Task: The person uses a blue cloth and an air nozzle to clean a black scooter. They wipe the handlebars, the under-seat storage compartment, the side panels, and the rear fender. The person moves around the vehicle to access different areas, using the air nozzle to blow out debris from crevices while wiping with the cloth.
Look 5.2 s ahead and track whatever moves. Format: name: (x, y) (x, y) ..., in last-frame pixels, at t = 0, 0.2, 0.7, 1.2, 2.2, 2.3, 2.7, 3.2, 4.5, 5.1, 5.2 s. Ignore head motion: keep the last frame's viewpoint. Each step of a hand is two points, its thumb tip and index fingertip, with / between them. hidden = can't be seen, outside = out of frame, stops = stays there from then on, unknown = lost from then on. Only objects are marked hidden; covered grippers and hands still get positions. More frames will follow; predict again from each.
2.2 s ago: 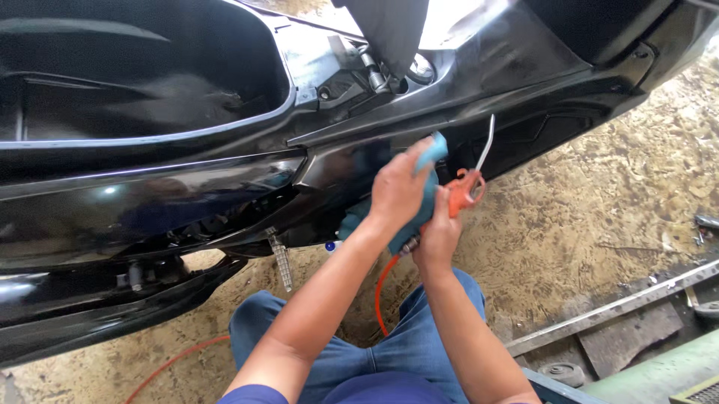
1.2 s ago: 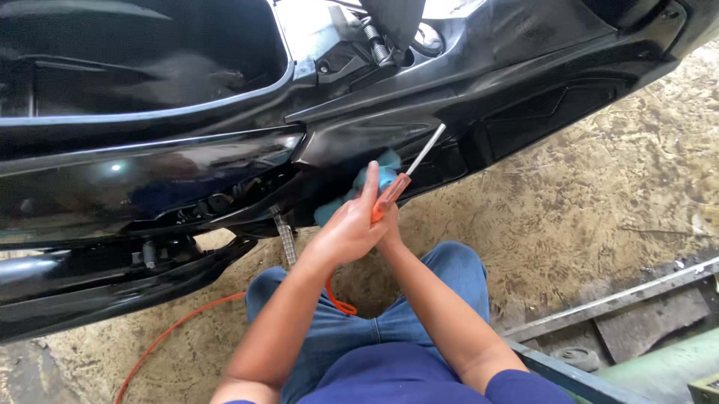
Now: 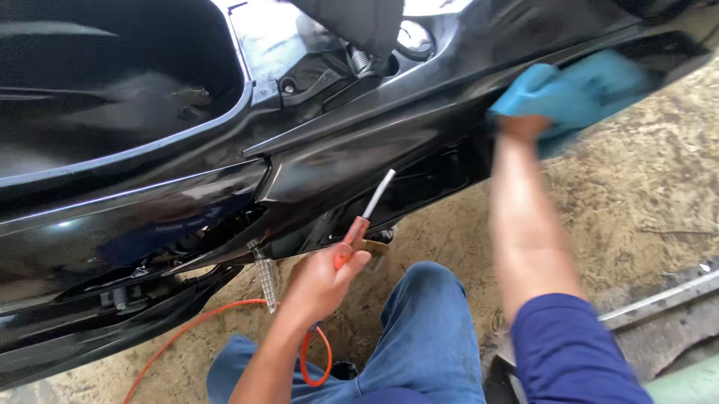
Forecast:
blue microfiber cloth: (567, 95) (556, 127) (444, 174) (274, 150) outside (78, 231) outside outside (222, 255) (236, 237) (235, 239)
orange air blow gun with hose: (352, 239) (353, 246) (326, 261) (173, 337) outside outside outside outside outside outside outside
left hand: (364, 256)/(352, 264) (364, 257)/(352, 264) (339, 273)/(331, 279) (196, 348)/(208, 351) outside outside outside outside outside outside outside
right hand: (464, 137)/(484, 120) (455, 161)/(471, 146) (388, 197)/(397, 190) (276, 229)/(293, 182) (57, 293)/outside (109, 248)/(45, 215) (5, 291)/outside outside (156, 277)/(172, 255) (173, 239)/(185, 234) (187, 252)/(199, 238)

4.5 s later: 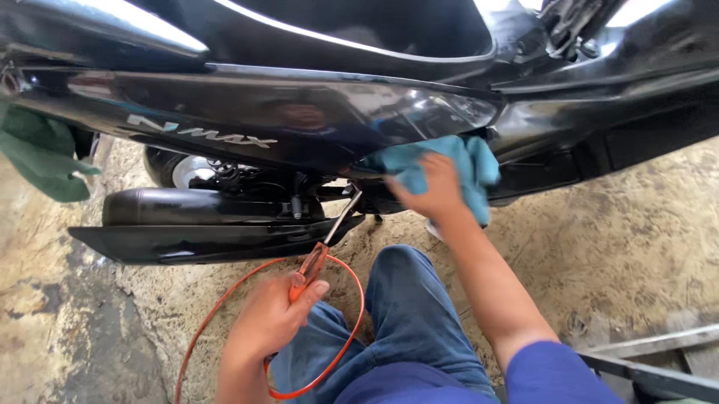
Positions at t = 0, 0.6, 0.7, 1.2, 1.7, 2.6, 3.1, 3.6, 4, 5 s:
blue microfiber cloth: (455, 163) (431, 166) (433, 166) (431, 233) (386, 214) (313, 176) (291, 181) (282, 197) (294, 209) (222, 208)
orange air blow gun with hose: (309, 269) (292, 275) (289, 274) (259, 266) (261, 246) (178, 256) (181, 242) (178, 243) (188, 254) (93, 259)
left hand: (322, 284)/(306, 305) (307, 286)/(295, 309) (305, 285)/(293, 308) (269, 277)/(256, 294) (264, 261)/(258, 266) (179, 273)/(175, 284) (183, 256)/(178, 267) (182, 257)/(176, 271) (189, 268)/(186, 277) (99, 279)/(113, 280)
right hand: (389, 175)/(405, 160) (385, 156)/(375, 161) (394, 168)/(388, 165) (370, 221)/(373, 207) (347, 233)/(352, 214) (290, 187)/(298, 175) (266, 211)/(267, 198) (265, 207)/(282, 182) (294, 206)/(311, 218) (189, 224)/(198, 207)

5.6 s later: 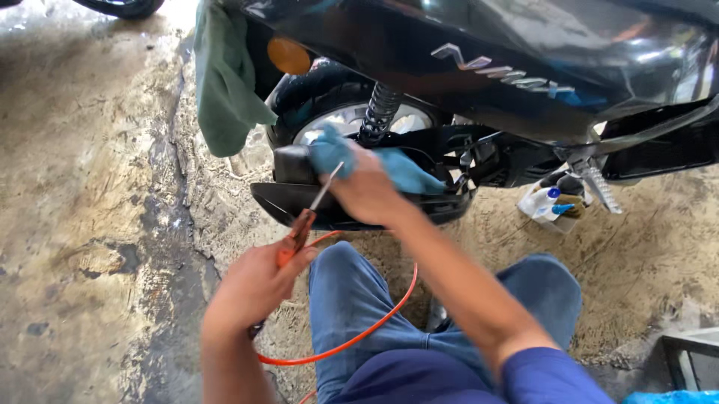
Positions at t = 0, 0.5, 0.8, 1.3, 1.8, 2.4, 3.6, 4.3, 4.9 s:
blue microfiber cloth: (368, 163) (348, 160) (346, 165) (342, 174) (356, 182) (432, 202) (428, 238) (400, 104) (409, 108)
orange air blow gun with hose: (295, 236) (192, 255) (203, 280) (193, 277) (256, 262) (327, 268) (268, 265) (301, 214) (317, 199)
left hand: (310, 251)/(293, 272) (214, 268)/(207, 296) (221, 297)/(214, 320) (213, 291)/(207, 319) (271, 282)/(253, 305) (337, 289)/(303, 298) (282, 282)/(256, 305) (318, 232)/(308, 253) (337, 214)/(332, 222)
right hand: (340, 179)/(348, 147) (316, 186)/(310, 150) (299, 183)/(302, 147) (315, 222)/(322, 211) (346, 249)/(327, 227) (419, 232)/(431, 205) (406, 227)/(406, 215) (380, 112)/(404, 98) (395, 116)/(401, 110)

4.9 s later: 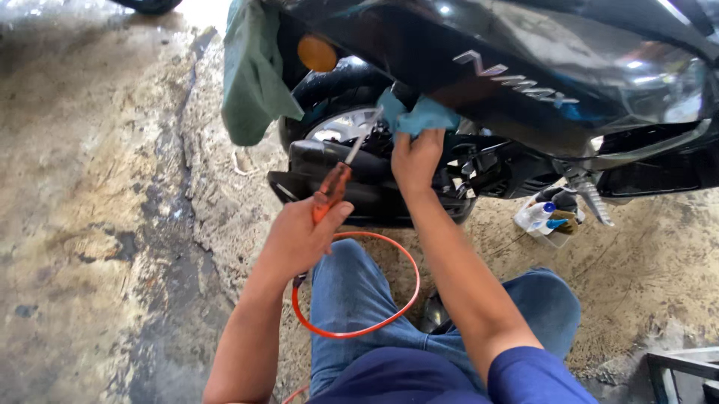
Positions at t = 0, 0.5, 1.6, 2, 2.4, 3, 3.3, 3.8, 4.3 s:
blue microfiber cloth: (419, 116) (363, 105) (515, 87) (716, 101) (639, 145) (542, 229) (537, 198) (531, 205) (530, 208)
orange air blow gun with hose: (330, 191) (306, 178) (308, 195) (354, 202) (410, 212) (506, 213) (506, 209) (532, 206) (538, 211)
left hand: (349, 205)/(342, 215) (323, 194)/(308, 220) (319, 217)/(322, 235) (363, 221)/(358, 239) (421, 229)/(394, 248) (519, 225)/(516, 209) (512, 222)/(481, 215) (534, 220)/(504, 215) (541, 223)/(514, 219)
right hand: (405, 123)/(412, 117) (376, 142)/(383, 109) (480, 91)/(524, 46) (598, 90)/(657, 83) (705, 115)/(681, 99) (577, 238)/(560, 221) (524, 185)/(508, 187) (536, 204)/(516, 192) (541, 214)/(528, 195)

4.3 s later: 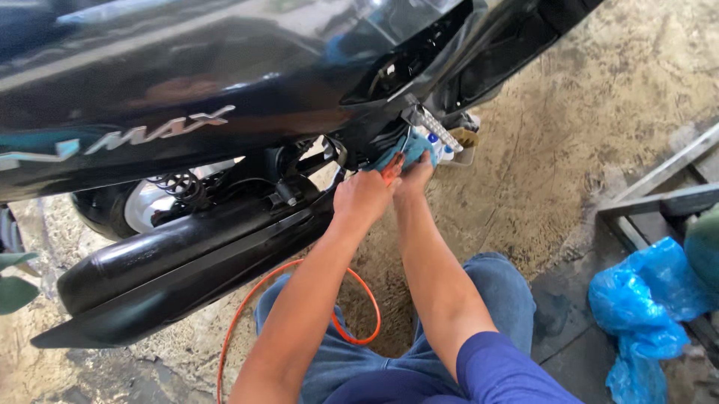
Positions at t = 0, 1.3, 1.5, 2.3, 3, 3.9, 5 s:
blue microfiber cloth: (411, 150) (369, 160) (407, 177) (497, 35) (503, 7) (194, 239) (209, 199)
orange air blow gun with hose: (392, 169) (348, 212) (378, 202) (485, 80) (433, 167) (100, 396) (83, 309)
left hand: (399, 183)/(378, 189) (363, 225)/(339, 239) (398, 218)/(378, 216) (509, 92)/(465, 115) (460, 175)/(430, 198) (114, 403)/(131, 393) (107, 315)/(112, 357)
right hand: (424, 150)/(402, 138) (394, 148)/(372, 144) (429, 166)/(404, 159) (492, 37)/(475, 31) (476, 28)/(474, 18) (147, 285)/(128, 249) (196, 235)/(215, 224)

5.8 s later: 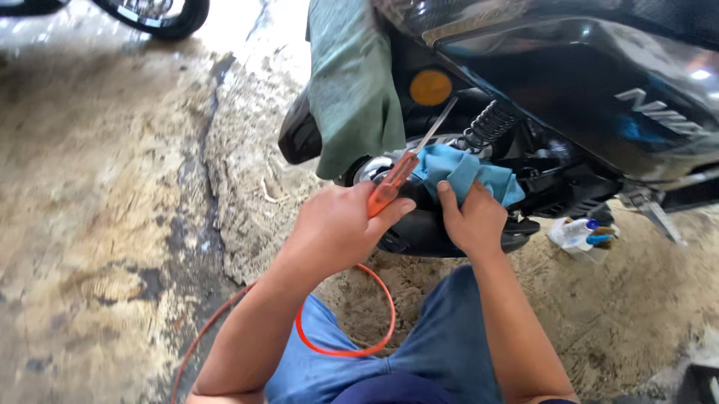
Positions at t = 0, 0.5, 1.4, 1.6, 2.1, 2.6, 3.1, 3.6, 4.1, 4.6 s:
blue microfiber cloth: (466, 174) (467, 187) (303, 204) (315, 153) (305, 135) (305, 159) (318, 178) (349, 176) (291, 156) (320, 159)
orange air blow gun with hose: (392, 183) (365, 211) (234, 166) (211, 165) (207, 99) (211, 81) (230, 100) (277, 44) (295, 52) (258, 59)
left hand: (409, 209)/(373, 208) (375, 231)/(345, 225) (244, 179)/(233, 192) (222, 167)/(213, 180) (210, 114)/(196, 133) (210, 98)/(219, 88) (225, 117)/(225, 111) (289, 67)/(293, 5) (303, 81)/(308, 9) (248, 77)/(275, 25)
right hand: (444, 184)/(457, 182) (451, 190)/(459, 201) (269, 196)/(277, 173) (263, 153)/(265, 131) (276, 133)/(280, 109) (273, 147)/(276, 125) (312, 182)/(325, 165) (346, 135)/(362, 117) (313, 148)/(323, 126) (283, 135)/(296, 133)

